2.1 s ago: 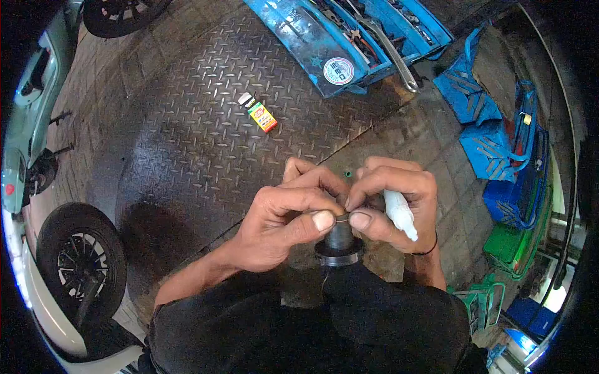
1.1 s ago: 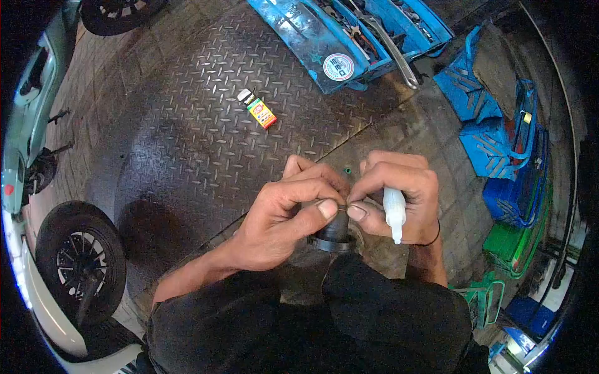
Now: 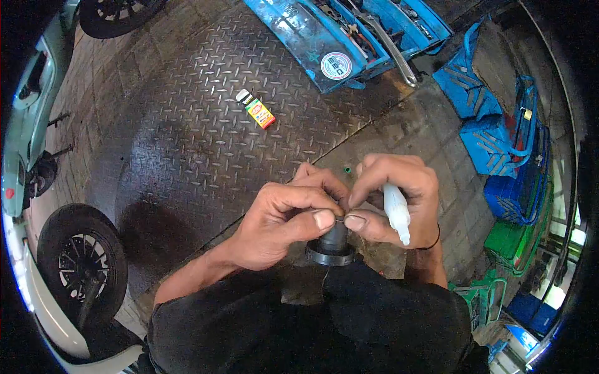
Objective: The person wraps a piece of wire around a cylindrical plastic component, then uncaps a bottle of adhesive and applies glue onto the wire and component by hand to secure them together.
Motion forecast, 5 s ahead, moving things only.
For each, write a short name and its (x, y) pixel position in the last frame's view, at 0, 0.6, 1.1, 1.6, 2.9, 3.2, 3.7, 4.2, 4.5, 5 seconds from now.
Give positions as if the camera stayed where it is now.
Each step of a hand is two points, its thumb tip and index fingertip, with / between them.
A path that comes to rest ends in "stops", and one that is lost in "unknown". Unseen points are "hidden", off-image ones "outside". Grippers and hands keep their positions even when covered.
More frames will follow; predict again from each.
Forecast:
black cylindrical plastic socket with wire: (332, 241) (326, 227) (320, 240) (329, 237) (330, 236) (333, 241) (336, 240) (335, 250) (337, 264) (336, 269)
small white glue bottle: (397, 210) (399, 184) (402, 198) (388, 203) (391, 199) (394, 180) (411, 205) (408, 213) (414, 222) (410, 225)
left hand: (333, 222)/(340, 228) (320, 210)/(330, 210) (310, 219)/(322, 224) (322, 222)/(335, 216) (319, 221)/(333, 220) (316, 227)/(333, 225) (321, 224)/(340, 225) (323, 236)/(341, 233) (329, 252)/(344, 250) (333, 254)/(347, 254)
right hand: (346, 221)/(358, 204) (410, 228)/(392, 159) (403, 233)/(400, 174) (389, 234)/(390, 178) (389, 230)/(396, 176) (409, 200)/(395, 143) (357, 213)/(357, 200) (354, 227)/(354, 214) (362, 242)/(357, 228) (361, 245)/(357, 234)

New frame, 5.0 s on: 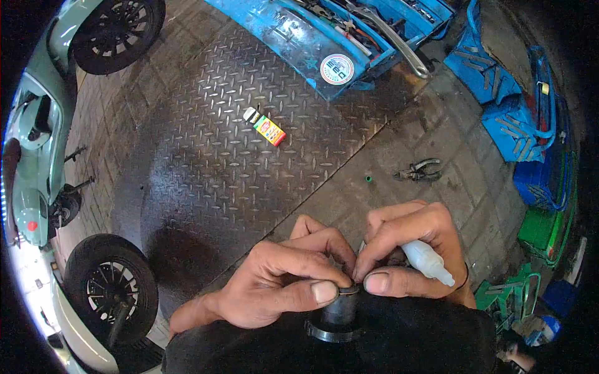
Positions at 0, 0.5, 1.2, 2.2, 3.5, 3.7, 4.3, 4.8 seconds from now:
black cylindrical plastic socket with wire: (338, 313) (337, 304) (339, 301) (337, 306) hidden hidden (350, 357) (349, 310)
small white glue bottle: (426, 260) (432, 248) (418, 248) (415, 255) (444, 338) (441, 343) (437, 299) (417, 246)
left hand: (333, 299)/(353, 295) (318, 287)/(347, 287) (318, 291)/(343, 283) (313, 291)/(342, 283) outside/(347, 365) outside/(366, 347) (333, 359)/(352, 330) (337, 302)/(356, 285)
right hand: (366, 287)/(363, 274) (376, 273)/(371, 259) (362, 283)/(360, 264) (360, 283)/(357, 268) (369, 371)/(366, 354) outside/(369, 363) (370, 341)/(368, 328) (375, 287)/(362, 272)

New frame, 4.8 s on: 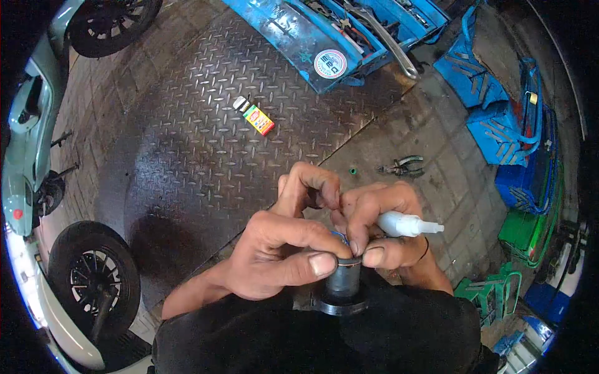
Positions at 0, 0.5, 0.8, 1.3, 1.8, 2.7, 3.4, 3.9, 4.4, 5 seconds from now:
black cylindrical plastic socket with wire: (343, 285) (333, 269) (324, 263) (321, 264) (321, 260) (333, 270) (334, 290) (356, 281) (328, 220) (317, 219)
small white glue bottle: (405, 224) (406, 220) (406, 222) (405, 226) (404, 224) (412, 223) (423, 245) (443, 242) (421, 193) (396, 198)
left hand: (331, 276)/(349, 260) (321, 251)/(344, 247) (305, 232)/(333, 241) (303, 229)/(327, 245) (309, 216)/(309, 239) (313, 252)/(341, 245) (319, 275)/(349, 266) (324, 331)/(349, 210) (336, 267)/(319, 183) (340, 268)/(303, 179)
right hand: (367, 263)/(354, 248) (355, 249)/(348, 236) (348, 246)/(344, 231) (349, 248)/(347, 235) (351, 245)/(342, 233) (357, 249)/(353, 234) (362, 276)/(360, 259) (379, 273)/(377, 252) (380, 220)/(391, 173) (379, 236)/(392, 173)

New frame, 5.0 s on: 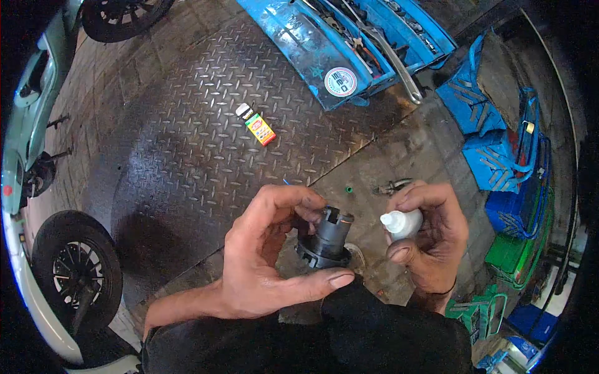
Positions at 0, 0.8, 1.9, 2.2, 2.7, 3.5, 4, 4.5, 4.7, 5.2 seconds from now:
small white glue bottle: (403, 223) (390, 223) (387, 228) (388, 228) (388, 228) (396, 226) (396, 227) (396, 228) (398, 228) (415, 218)
left hand: (348, 287)/(317, 198) (346, 290)/(309, 208) (345, 286)/(310, 206) (344, 284)/(309, 205) (346, 286)/(310, 207) (347, 277)/(320, 199) (348, 278)/(322, 198) (347, 279)/(320, 198) (347, 280)/(321, 197) (336, 266)/(320, 196)
right hand: (387, 258)/(400, 198) (384, 245)/(387, 202) (379, 250)/(388, 214) (378, 249)/(388, 215) (377, 251)/(387, 216) (386, 249)/(397, 212) (387, 245)/(397, 212) (385, 250)/(396, 217) (386, 251)/(398, 213) (415, 240)/(413, 199)

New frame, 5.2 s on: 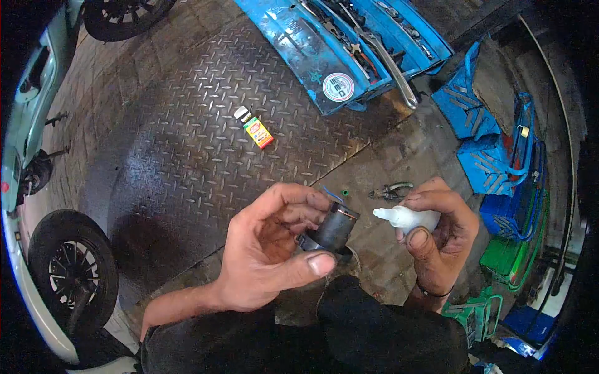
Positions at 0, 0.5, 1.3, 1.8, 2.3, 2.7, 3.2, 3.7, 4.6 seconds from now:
black cylindrical plastic socket with wire: (332, 231) (331, 252) (325, 248) (322, 226) (334, 221) (337, 216) (341, 221) (344, 226) (347, 231)
small white glue bottle: (410, 218) (418, 218) (415, 242) (417, 226) (408, 228) (399, 218) (405, 220) stops
left hand: (335, 263)/(319, 197) (304, 241)/(333, 230) (286, 193)/(323, 231) (280, 186)/(322, 209) (300, 199)/(328, 204) (305, 203)/(333, 199) (313, 221)/(329, 201) (332, 245)/(330, 207) (334, 248)/(331, 214)
right hand: (411, 238)/(408, 200) (427, 234)/(427, 194) (423, 264)/(429, 217) (386, 243)/(377, 201) (355, 227)/(363, 212) (357, 217)/(364, 210) (363, 222)/(363, 219) (366, 225)/(369, 221) (366, 229)/(369, 227)

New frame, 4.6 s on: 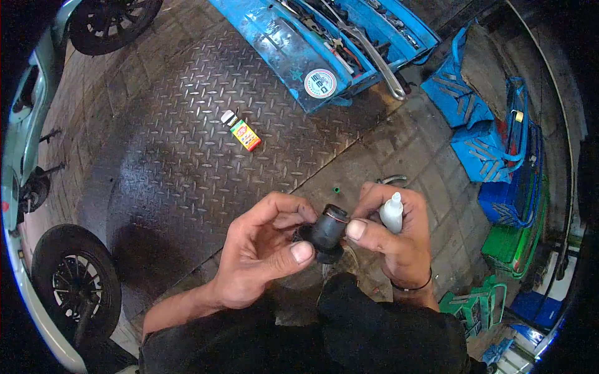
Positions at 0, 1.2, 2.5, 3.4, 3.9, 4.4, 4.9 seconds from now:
black cylindrical plastic socket with wire: (327, 232) (325, 226) (316, 309) (317, 244) stops
small white glue bottle: (392, 213) (385, 213) (430, 212) (396, 225) (390, 224) (389, 222) (384, 221)
left hand: (310, 251)/(311, 214) (299, 228)/(318, 211) (274, 300)/(321, 274) (283, 228)/(305, 230) (280, 231)/(301, 233) (288, 245)/(300, 234) (305, 259)/(297, 234)
right hand: (347, 229)/(352, 225) (345, 215)/(349, 221) (466, 221)/(391, 169) (406, 247)/(407, 201) (394, 245)/(402, 202) (391, 241)/(402, 201) (386, 241)/(396, 200)

